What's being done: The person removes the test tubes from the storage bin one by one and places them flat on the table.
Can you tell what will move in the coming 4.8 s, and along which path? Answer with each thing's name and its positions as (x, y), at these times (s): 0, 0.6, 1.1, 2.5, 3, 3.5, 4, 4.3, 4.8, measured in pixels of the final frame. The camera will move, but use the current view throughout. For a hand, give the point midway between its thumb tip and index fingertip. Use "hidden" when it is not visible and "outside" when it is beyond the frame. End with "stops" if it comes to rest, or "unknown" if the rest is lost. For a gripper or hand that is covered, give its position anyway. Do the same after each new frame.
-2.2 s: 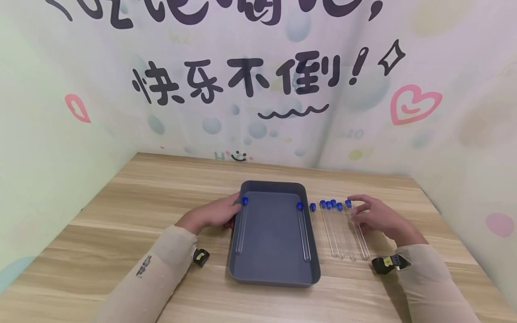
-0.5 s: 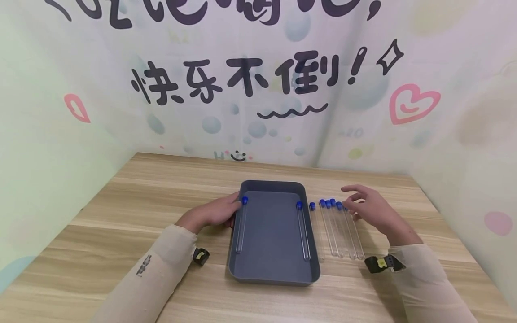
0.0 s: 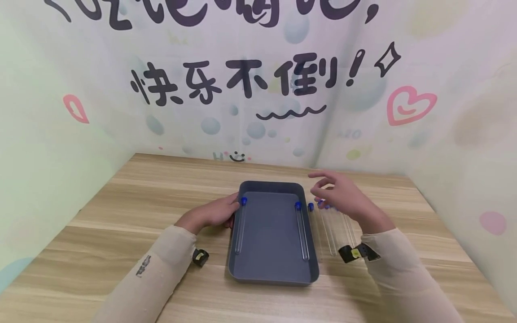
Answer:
clear test tube with blue cap: (241, 226) (241, 226) (241, 226) (240, 227) (239, 226) (240, 225) (245, 216) (249, 207) (270, 200)
right hand: (309, 183) (266, 186) (251, 194) (241, 202) (240, 203) (240, 203) (245, 194) (249, 185) (268, 176)

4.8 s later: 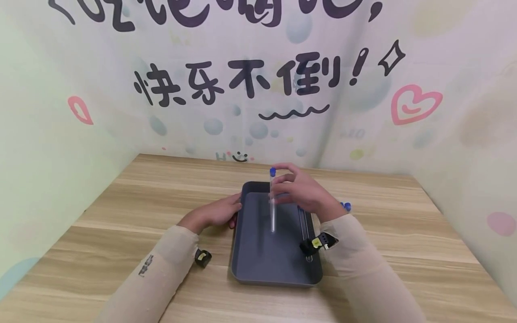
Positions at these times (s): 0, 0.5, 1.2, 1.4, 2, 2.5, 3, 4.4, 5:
clear test tube with blue cap: (273, 200) (311, 201) (347, 215) (354, 218) (366, 222) (366, 229) stops
right hand: (271, 176) (308, 177) (341, 191) (347, 193) (357, 200) (356, 207) (355, 208) (356, 203) (336, 193)

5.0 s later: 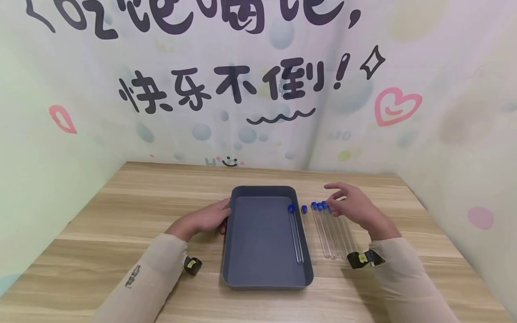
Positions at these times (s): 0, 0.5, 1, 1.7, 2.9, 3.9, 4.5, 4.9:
clear test tube with blue cap: (296, 235) (296, 235) (296, 235) (295, 235) (279, 234) (269, 234) stops
right hand: (324, 194) (298, 188) (280, 190) (278, 192) (275, 191) (272, 198) (264, 207) (263, 211)

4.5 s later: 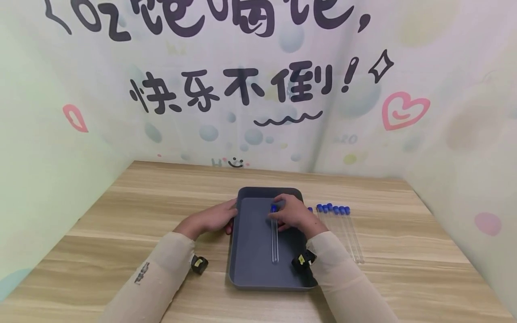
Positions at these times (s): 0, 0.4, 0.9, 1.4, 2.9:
clear test tube with blue cap: (275, 234) (274, 235) (274, 235) (276, 233) (355, 225)
right hand: (270, 208) (269, 212) (269, 214) (270, 210) (346, 200)

